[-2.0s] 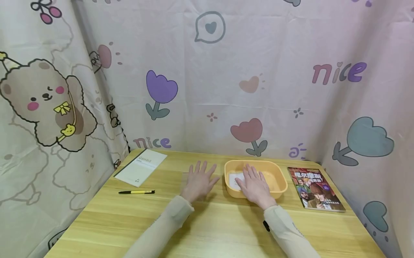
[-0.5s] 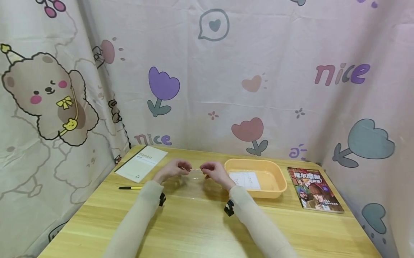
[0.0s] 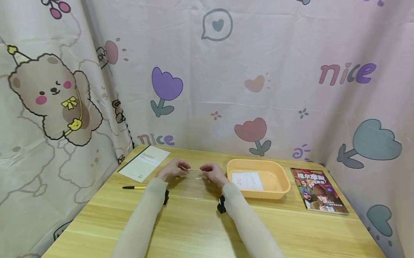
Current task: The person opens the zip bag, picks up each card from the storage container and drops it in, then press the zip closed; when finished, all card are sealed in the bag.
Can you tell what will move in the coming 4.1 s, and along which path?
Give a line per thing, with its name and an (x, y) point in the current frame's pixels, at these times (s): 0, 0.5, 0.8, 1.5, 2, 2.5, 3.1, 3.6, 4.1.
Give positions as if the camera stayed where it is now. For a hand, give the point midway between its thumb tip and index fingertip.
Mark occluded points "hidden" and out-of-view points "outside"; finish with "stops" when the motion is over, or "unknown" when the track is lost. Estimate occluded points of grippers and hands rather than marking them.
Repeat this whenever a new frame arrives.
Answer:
clear plastic zip bag: (193, 185) (193, 186) (193, 190) (190, 196) (190, 196) (196, 185) (211, 193) (213, 199) (220, 189)
left hand: (183, 172) (183, 174) (183, 178) (182, 182) (186, 178) (193, 168) (209, 175) (213, 178) (213, 171)
right hand: (197, 172) (198, 177) (196, 179) (195, 184) (197, 182) (200, 177) (217, 183) (220, 185) (224, 181)

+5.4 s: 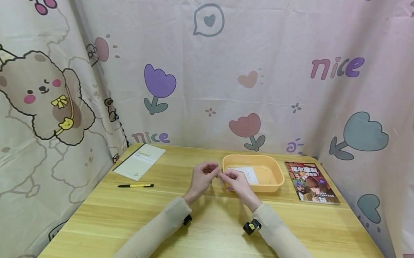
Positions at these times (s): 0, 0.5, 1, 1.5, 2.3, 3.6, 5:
clear plastic zip bag: (217, 186) (218, 184) (217, 182) (218, 180) (216, 179) (214, 172) (215, 169)
left hand: (215, 169) (212, 167) (215, 165) (210, 166) (209, 167) (205, 164) (203, 161)
right hand: (216, 177) (219, 175) (215, 180) (221, 173) (219, 171) (218, 163) (234, 164)

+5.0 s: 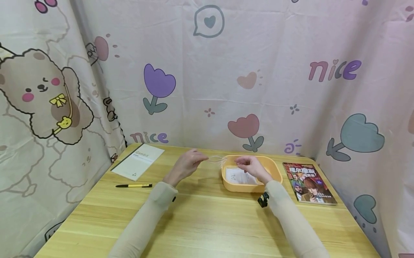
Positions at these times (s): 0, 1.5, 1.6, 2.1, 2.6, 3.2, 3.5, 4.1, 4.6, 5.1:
white paper card: (237, 176) (237, 174) (237, 174) (237, 172) (237, 169) (239, 158) (241, 151) (233, 147) (228, 147) (223, 151)
right hand: (233, 165) (235, 175) (235, 174) (237, 167) (240, 164) (244, 154) (248, 147) (241, 143) (235, 145) (230, 146)

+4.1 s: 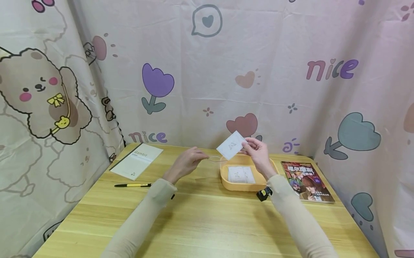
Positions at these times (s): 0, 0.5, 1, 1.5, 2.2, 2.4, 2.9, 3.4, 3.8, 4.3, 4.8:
white paper card: (232, 145) (226, 146) (222, 150) (219, 152) (215, 160) (214, 161) (213, 164) (211, 171) stops
right hand: (239, 142) (234, 144) (229, 145) (224, 146) (220, 155) (220, 156) (218, 157) (225, 156) (231, 160) (236, 168) (236, 173)

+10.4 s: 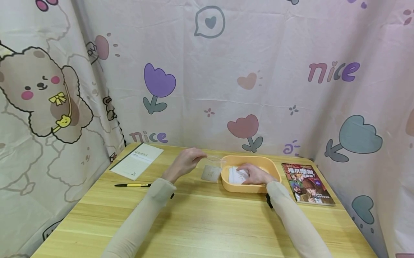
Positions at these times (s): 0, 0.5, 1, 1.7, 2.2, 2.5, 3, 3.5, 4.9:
white paper card: (239, 175) (240, 175) (241, 173) (241, 168) (239, 163) (237, 157) (237, 150) (233, 146) (221, 152)
right hand: (236, 179) (235, 177) (234, 174) (239, 161) (240, 156) (241, 152) (242, 147) (239, 144) (223, 147)

